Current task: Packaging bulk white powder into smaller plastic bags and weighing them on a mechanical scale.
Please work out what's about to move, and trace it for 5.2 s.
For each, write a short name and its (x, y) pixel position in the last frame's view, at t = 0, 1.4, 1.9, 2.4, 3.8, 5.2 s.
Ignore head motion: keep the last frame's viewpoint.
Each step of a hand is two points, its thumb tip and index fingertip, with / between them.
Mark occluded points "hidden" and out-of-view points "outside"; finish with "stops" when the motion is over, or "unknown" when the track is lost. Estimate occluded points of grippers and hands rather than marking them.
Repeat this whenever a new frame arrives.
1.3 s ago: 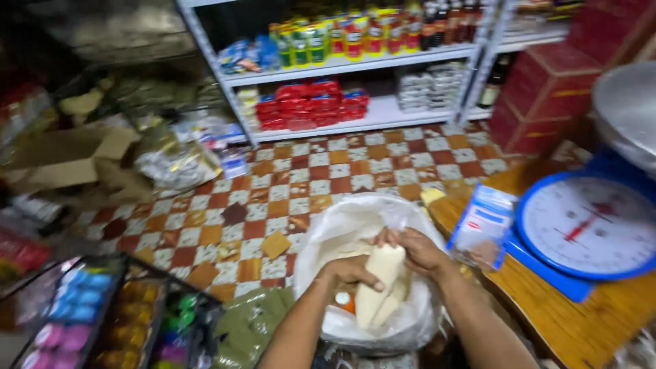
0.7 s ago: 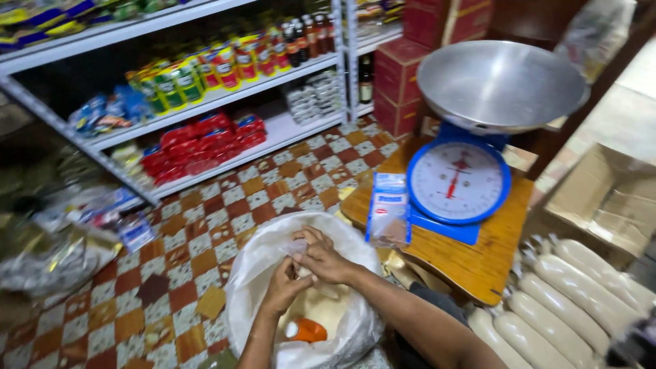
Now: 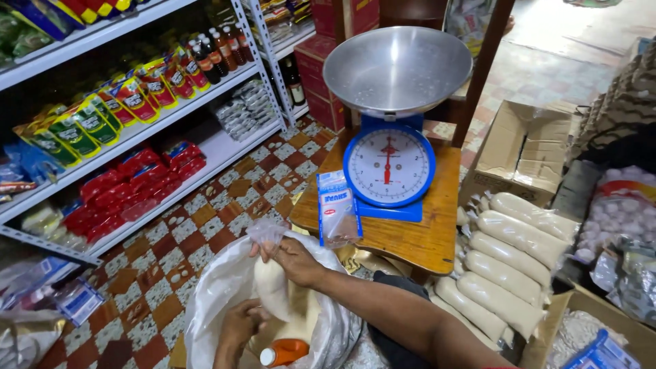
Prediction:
small clear plastic bag of off-white powder: (272, 284) (284, 180) (338, 94) (381, 23) (387, 84) (387, 83)
left hand: (258, 319)/(266, 302) (274, 303)/(264, 299) (281, 319)/(275, 301) (279, 318)/(274, 303) (280, 324)/(276, 310) (280, 325)/(275, 308)
right hand: (265, 242)/(261, 261) (270, 107)/(263, 123) unknown

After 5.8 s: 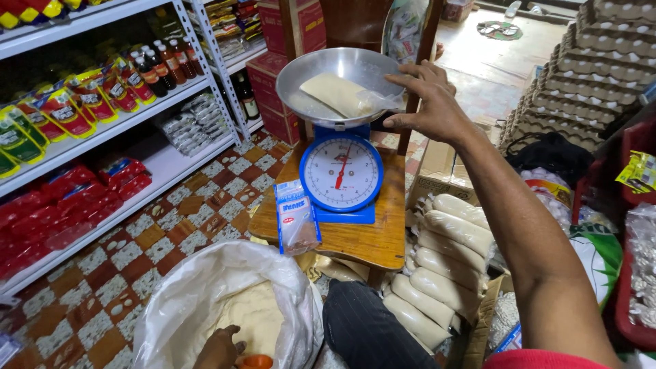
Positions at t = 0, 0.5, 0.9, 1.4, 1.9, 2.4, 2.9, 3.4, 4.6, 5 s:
small clear plastic bag of off-white powder: (339, 95) (339, 95) (339, 95) (339, 95) (339, 96) (339, 95) hidden hidden (222, 313) (218, 309)
left hand: (241, 343)/(237, 328) (242, 343)/(238, 329) (242, 344)/(239, 330) (242, 346)/(239, 332) (243, 345)/(238, 332) (241, 345)/(239, 331) (243, 338)/(240, 324) (222, 302)/(207, 289) (226, 309)/(222, 299) (210, 309)/(216, 301)
right hand: (387, 126)/(386, 77) (385, 125)/(384, 77) (383, 127)/(382, 80) (380, 117)/(379, 85) (380, 100)/(383, 101) (377, 104)/(383, 102) unknown

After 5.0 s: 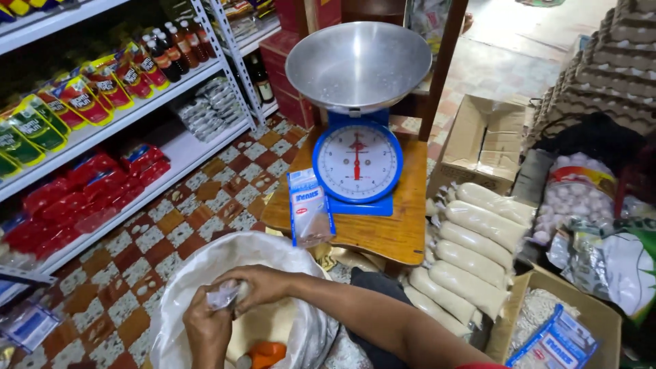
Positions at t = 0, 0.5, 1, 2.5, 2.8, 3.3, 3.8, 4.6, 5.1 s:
small clear plastic bag of off-white powder: (234, 296) (229, 306) (230, 310) (225, 309) (224, 309) (222, 309) (188, 307) (219, 228) (249, 234)
left hand: (225, 297)/(231, 289) (222, 298)/(227, 288) (228, 294)/(226, 289) (205, 301)/(211, 295) (204, 302)/(209, 294) (204, 305)/(208, 295) (156, 317)/(167, 320) (130, 323)/(124, 319) (148, 318)/(137, 311)
right hand: (238, 316)/(214, 285) (226, 324)/(215, 308) (224, 317)/(214, 304) (220, 329)/(221, 313) (221, 334)/(223, 315) (214, 325)/(217, 318) (196, 314)/(199, 303) (204, 290)/(215, 283) (226, 283)/(234, 277)

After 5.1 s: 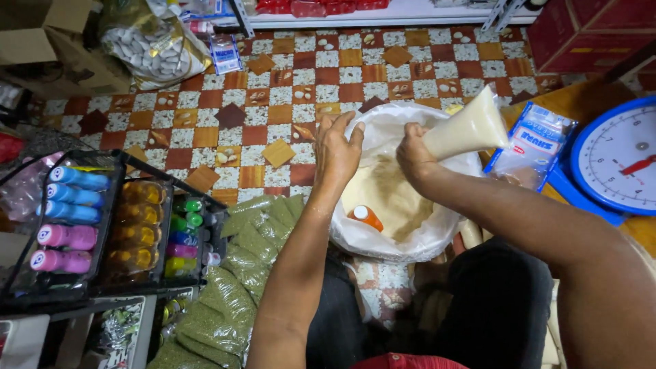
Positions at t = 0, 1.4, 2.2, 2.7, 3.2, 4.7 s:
small clear plastic bag of off-white powder: (464, 130) (417, 180) (412, 188) outside hidden outside
left hand: (361, 126)/(355, 113) (423, 137)/(422, 141) (426, 145)/(430, 138) (387, 113)/(389, 102) (391, 127)/(393, 113) (389, 135)/(388, 117)
right hand: (410, 152)/(417, 153) (402, 175)/(416, 151) (424, 159)/(428, 174) outside unknown

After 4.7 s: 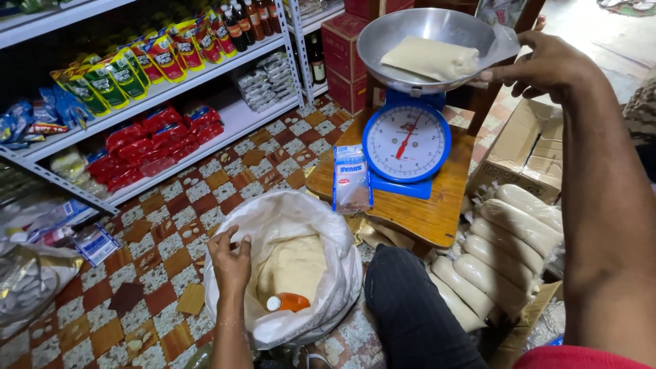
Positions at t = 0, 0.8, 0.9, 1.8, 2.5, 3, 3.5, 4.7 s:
small clear plastic bag of off-white powder: (435, 59) (434, 46) (422, 30) (270, 263) (285, 261) (276, 247) stops
left hand: (247, 239)/(238, 226) (250, 239)/(240, 226) (250, 238)/(240, 227) (259, 252)/(258, 234) (280, 242)/(282, 242) (268, 229)/(270, 228) (265, 231)/(255, 221) (257, 229)/(262, 224)
right hand: (487, 81)/(503, 51) (485, 10)/(481, 18) (483, 6)/(477, 14) (255, 220)/(255, 228) (275, 244)/(265, 210) (272, 234)/(271, 241) (274, 230)/(267, 231) (270, 227)/(264, 228)

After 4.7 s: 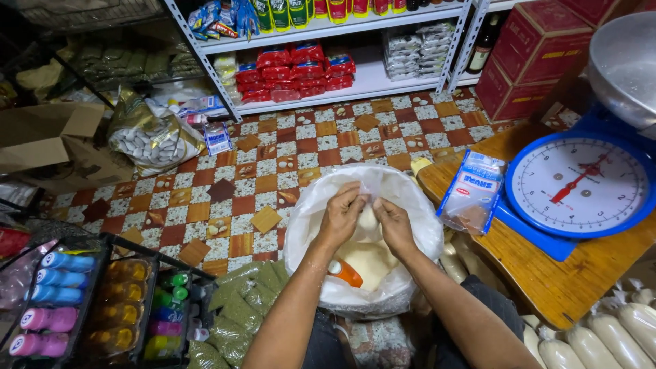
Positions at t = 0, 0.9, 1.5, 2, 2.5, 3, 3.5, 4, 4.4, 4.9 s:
small clear plastic bag of off-white powder: (367, 220) (362, 243) (362, 236) (365, 237) (357, 242) (363, 243) (372, 247) (368, 248) (372, 245) (378, 248)
left hand: (365, 196)/(372, 194) (369, 209)/(375, 209) (372, 204)/(356, 177) (365, 209)/(364, 212) (356, 199)/(356, 208) (347, 194)/(350, 197) (352, 208)/(358, 190) (343, 218)/(353, 207) (349, 217)/(357, 210) (357, 221)/(363, 215)
right hand: (375, 199)/(367, 198) (361, 232)/(364, 236) (368, 206)/(360, 212) (356, 222)/(352, 222) (350, 220)/(346, 221) (353, 211)/(351, 224) (359, 208)/(360, 222) (351, 221)/(347, 222) (359, 212)/(355, 219) (360, 218)/(360, 228)

